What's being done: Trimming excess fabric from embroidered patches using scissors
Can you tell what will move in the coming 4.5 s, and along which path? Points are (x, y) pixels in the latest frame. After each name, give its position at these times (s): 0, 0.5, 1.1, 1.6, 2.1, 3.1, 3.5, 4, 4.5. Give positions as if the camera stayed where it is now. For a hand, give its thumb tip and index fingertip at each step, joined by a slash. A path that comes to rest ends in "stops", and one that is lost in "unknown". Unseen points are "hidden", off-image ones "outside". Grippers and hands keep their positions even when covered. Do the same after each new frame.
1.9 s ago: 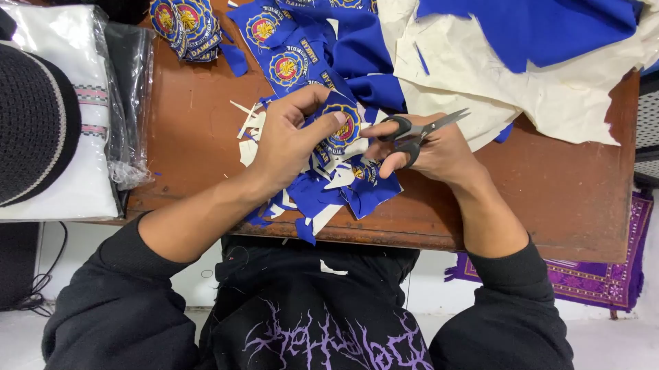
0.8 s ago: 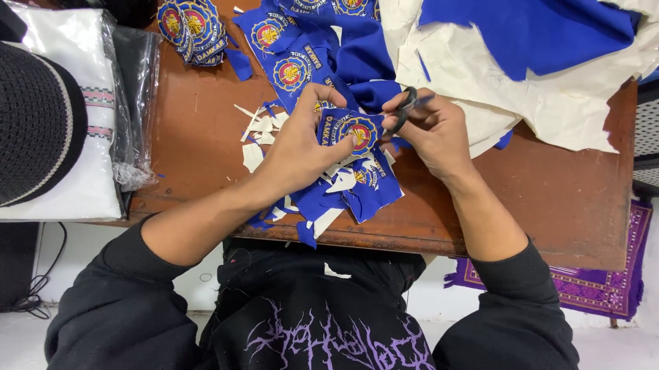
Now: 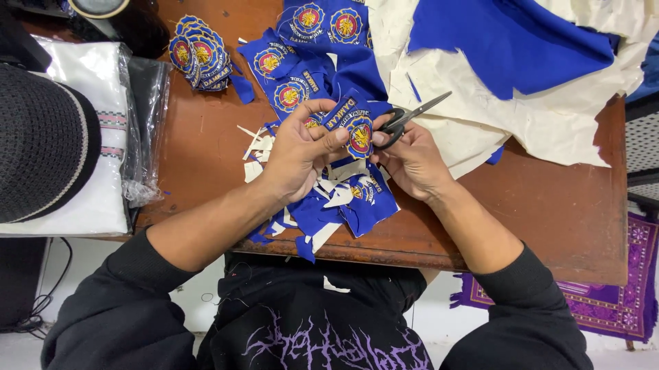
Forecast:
black-handled scissors: (408, 116) (417, 119) (421, 127) (416, 132) (403, 149) (405, 143) (411, 132) (425, 119) (411, 124)
blue embroidered DAMKAR patch: (353, 125) (354, 124) (349, 125) (343, 135) (337, 134) (336, 131) (341, 127) (336, 119) (345, 119)
left hand: (348, 131)/(336, 107) (360, 140)/(364, 128) (360, 144)/(361, 140) (365, 154)/(359, 138) (353, 154)/(344, 124) (357, 151)/(343, 120) (359, 150)/(354, 145) (347, 146)/(340, 146) (356, 145)/(352, 136)
right hand: (370, 136)/(372, 124) (377, 128)/(382, 117) (382, 129)/(388, 122) (377, 132)/(383, 126) (368, 143)/(378, 134) (365, 147)/(381, 121) (369, 149)/(383, 120) (384, 130)/(397, 106) (373, 142)/(390, 121)

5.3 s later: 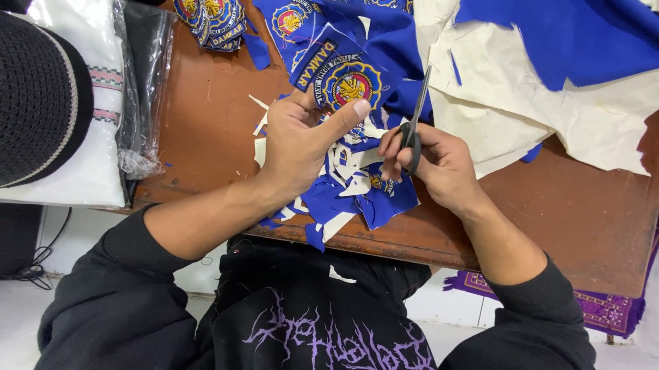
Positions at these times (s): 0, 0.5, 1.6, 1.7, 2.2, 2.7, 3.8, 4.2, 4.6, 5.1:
black-handled scissors: (414, 125) (393, 161) (396, 161) (396, 161) (397, 162) (402, 166) (399, 163) (397, 163) (395, 161) (403, 156)
blue embroidered DAMKAR patch: (340, 74) (342, 76) (363, 100) (364, 101) (359, 115) (362, 119) (361, 118) (360, 118) (360, 119) (369, 113)
left hand: (368, 108)/(359, 100) (363, 112)/(359, 102) (382, 128)/(370, 129) (389, 127)/(376, 128) (394, 132)/(382, 125) (387, 136)/(379, 121) (388, 136)/(377, 117) (385, 135)/(375, 118) (385, 136)/(374, 122) (368, 113)/(372, 111)
right hand: (394, 154)/(387, 153) (395, 207)/(382, 192) (405, 202)/(376, 189) (404, 202)/(375, 189) (388, 189)/(378, 186) (414, 191)/(377, 186) (403, 187)/(371, 184) (400, 187)/(372, 184) (394, 187)/(368, 185) (409, 184)/(376, 182)

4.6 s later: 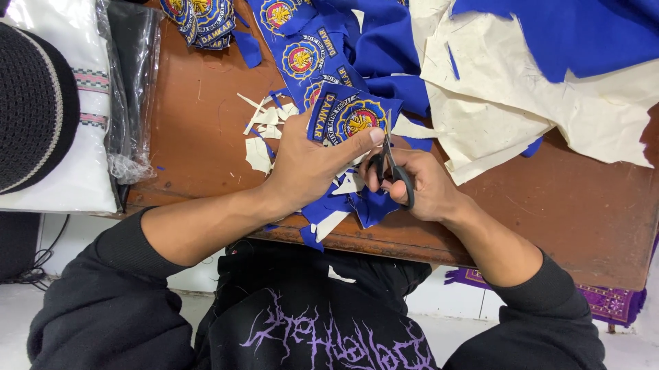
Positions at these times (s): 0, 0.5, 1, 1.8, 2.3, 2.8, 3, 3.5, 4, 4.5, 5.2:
blue embroidered DAMKAR patch: (353, 118) (363, 113) (359, 124) (356, 134) stops
left hand: (379, 136)/(369, 121) (361, 113)/(366, 110) (378, 132)/(374, 116) (385, 141)/(378, 133) (385, 139)/(379, 133) (381, 141)/(374, 136) (383, 141)/(376, 136) (391, 146)/(384, 143) (382, 142)/(375, 145) (377, 139)/(371, 141) (378, 140)/(372, 139)
right hand: (390, 190)/(364, 185) (405, 186)/(372, 183) (404, 193)/(377, 189) (408, 200)/(371, 188) (397, 202)/(371, 187) (395, 205)/(372, 191) (394, 206)/(371, 189) (392, 207)/(368, 189) (391, 203)/(367, 188) stops

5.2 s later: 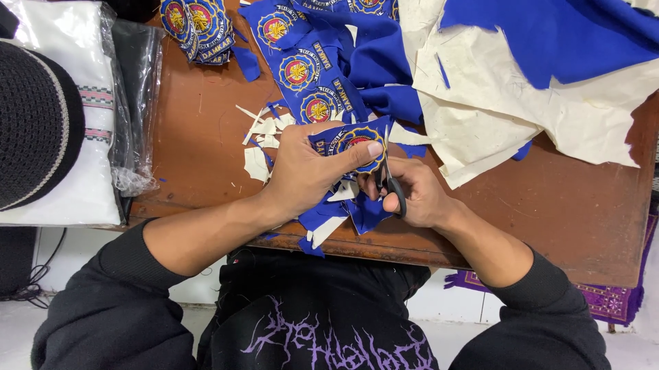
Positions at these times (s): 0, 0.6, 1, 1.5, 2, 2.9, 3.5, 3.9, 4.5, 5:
right hand: (385, 206)/(366, 195) (385, 207)/(368, 197) (390, 207)/(372, 201) (392, 209)/(369, 200) (392, 209)/(373, 200) (381, 202)/(374, 203) (375, 197)/(380, 200) (377, 195)/(383, 199) (381, 198)/(388, 201) (386, 199)/(393, 204)

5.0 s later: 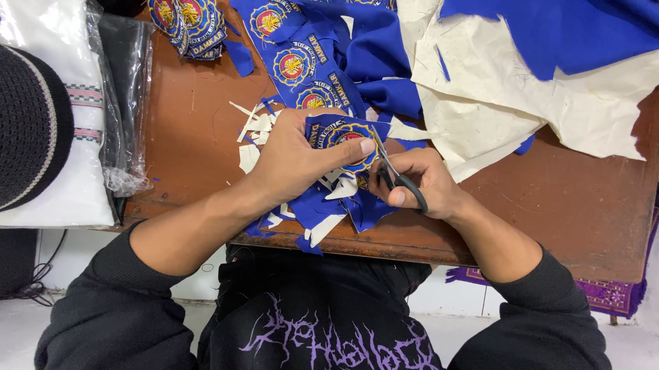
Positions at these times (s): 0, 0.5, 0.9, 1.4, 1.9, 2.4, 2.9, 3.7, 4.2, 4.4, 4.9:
left hand: (367, 143)/(364, 141) (364, 139)/(360, 136) (365, 146)/(362, 141) (365, 145)/(361, 141) (371, 152)/(363, 151) (386, 164)/(377, 165) (383, 158)/(374, 158) (382, 157)/(374, 158) (378, 155)/(370, 154) (374, 150)/(367, 152) (376, 148)/(367, 151)
right hand: (384, 197)/(391, 202) (382, 199)/(387, 203) (385, 202)/(384, 206) (388, 202)/(389, 207) (394, 207)/(375, 205) (404, 210)/(375, 203) (402, 211)/(375, 203) (400, 214)/(374, 204) (394, 213)/(369, 203) stops

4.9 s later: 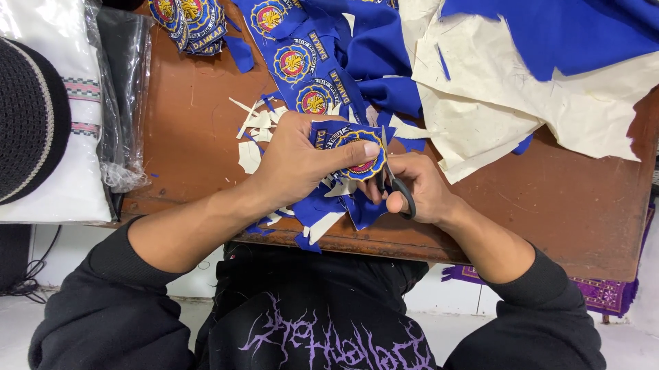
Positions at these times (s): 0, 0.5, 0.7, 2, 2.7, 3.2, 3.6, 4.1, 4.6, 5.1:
blue embroidered DAMKAR patch: (351, 147) (349, 145) (351, 149) (347, 147) (348, 147) (346, 146) (352, 134) (344, 129) (339, 130) (341, 135)
left hand: (378, 145)/(368, 149) (372, 145)/(368, 146) (378, 150)/(373, 152) (373, 145)/(365, 148) (377, 152)/(372, 149) (369, 149)/(364, 147) (376, 145)/(377, 141) (375, 137)/(365, 139) (369, 133)/(335, 154) (369, 138)/(360, 149)
right hand: (391, 210)/(369, 200) (386, 207)/(370, 199) (392, 210)/(371, 200) (392, 210)/(378, 206) (396, 208)/(377, 204) (390, 208)/(379, 205) (400, 195)/(393, 198) (391, 198)/(387, 200) (380, 196)/(380, 194) (388, 199)/(377, 198)

